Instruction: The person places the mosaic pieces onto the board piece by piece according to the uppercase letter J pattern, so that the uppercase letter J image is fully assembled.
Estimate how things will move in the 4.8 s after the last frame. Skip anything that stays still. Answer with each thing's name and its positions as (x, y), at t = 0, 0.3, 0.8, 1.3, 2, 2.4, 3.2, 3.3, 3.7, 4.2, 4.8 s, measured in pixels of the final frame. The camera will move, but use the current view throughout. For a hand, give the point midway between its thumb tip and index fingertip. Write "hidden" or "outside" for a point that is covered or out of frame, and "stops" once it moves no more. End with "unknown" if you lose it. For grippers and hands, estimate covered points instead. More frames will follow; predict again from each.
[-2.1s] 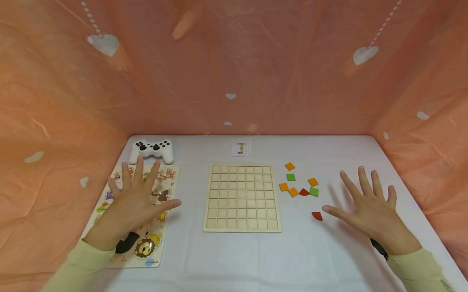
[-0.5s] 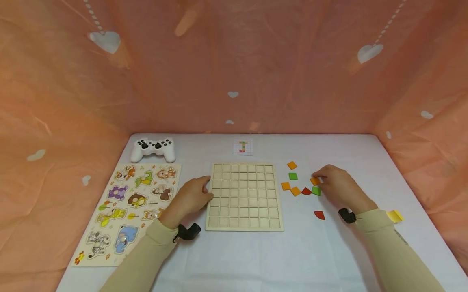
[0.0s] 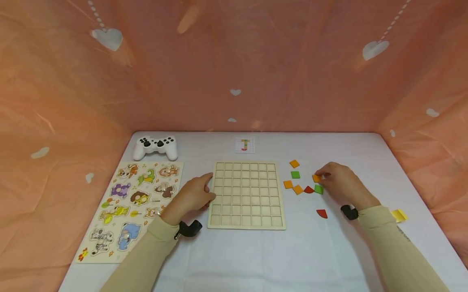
orange square tile: (317, 178) (303, 175) (258, 172) (239, 173) stops
right hand: (315, 180) (300, 177) (256, 173) (236, 174) (235, 174) (235, 174) (246, 171) (256, 171) (303, 181) (316, 189) (297, 191)

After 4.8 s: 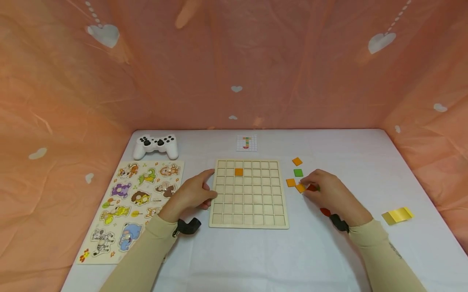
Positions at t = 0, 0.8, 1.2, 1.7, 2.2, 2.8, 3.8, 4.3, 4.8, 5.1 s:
orange square tile: (301, 188) (300, 187) (277, 175) (257, 171) stops
right hand: (300, 189) (298, 188) (276, 176) (254, 171) (254, 172) (254, 172) (289, 174) (322, 187) stops

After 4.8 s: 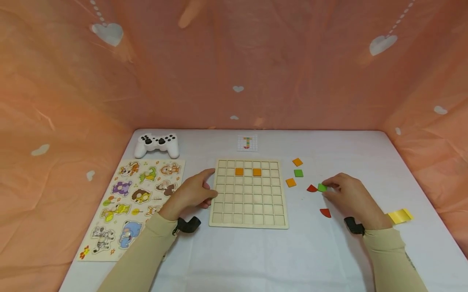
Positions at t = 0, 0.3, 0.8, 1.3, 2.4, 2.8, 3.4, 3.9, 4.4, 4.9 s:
green square tile: (322, 187) (323, 187) (305, 176) (266, 168) (248, 172) stops
right hand: (320, 190) (321, 190) (302, 179) (264, 170) (246, 173) (245, 173) (256, 169) (290, 179) (290, 183) (290, 184)

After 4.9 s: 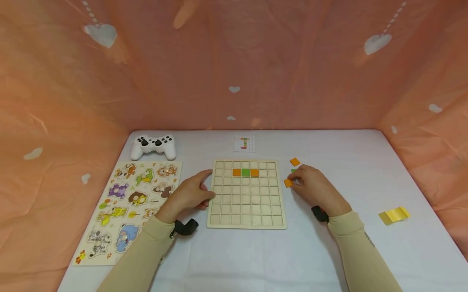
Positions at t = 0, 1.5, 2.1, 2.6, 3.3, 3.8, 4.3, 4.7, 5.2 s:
orange square tile: (288, 182) (247, 179) stops
green square tile: (293, 170) (293, 170) (293, 170) (293, 170) (295, 171) (295, 172) (295, 172) (295, 172) (284, 174)
right hand: (288, 184) (244, 181) (244, 181) (244, 181) (264, 174) (292, 173) (294, 174) (293, 175) (283, 175)

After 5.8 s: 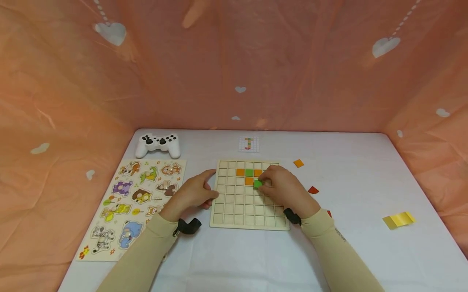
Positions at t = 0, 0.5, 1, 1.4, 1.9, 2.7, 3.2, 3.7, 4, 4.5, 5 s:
green square tile: (257, 184) (249, 189) stops
orange square tile: (298, 163) (298, 163) (298, 163) (298, 163) (298, 163) (298, 163) (298, 163) (298, 165) (296, 167) (274, 181) (254, 194)
right hand: (257, 186) (248, 191) (247, 191) (247, 192) (250, 189) (288, 166) (299, 163) (298, 166) (294, 169) (272, 182) (253, 198)

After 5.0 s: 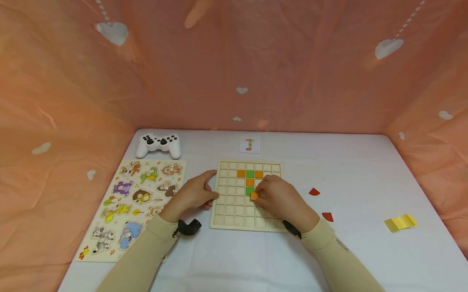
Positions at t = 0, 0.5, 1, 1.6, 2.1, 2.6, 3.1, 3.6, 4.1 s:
right hand: (254, 199) (250, 202) (250, 202) (250, 202) (250, 201) (259, 200) (299, 206) (324, 218) (323, 219)

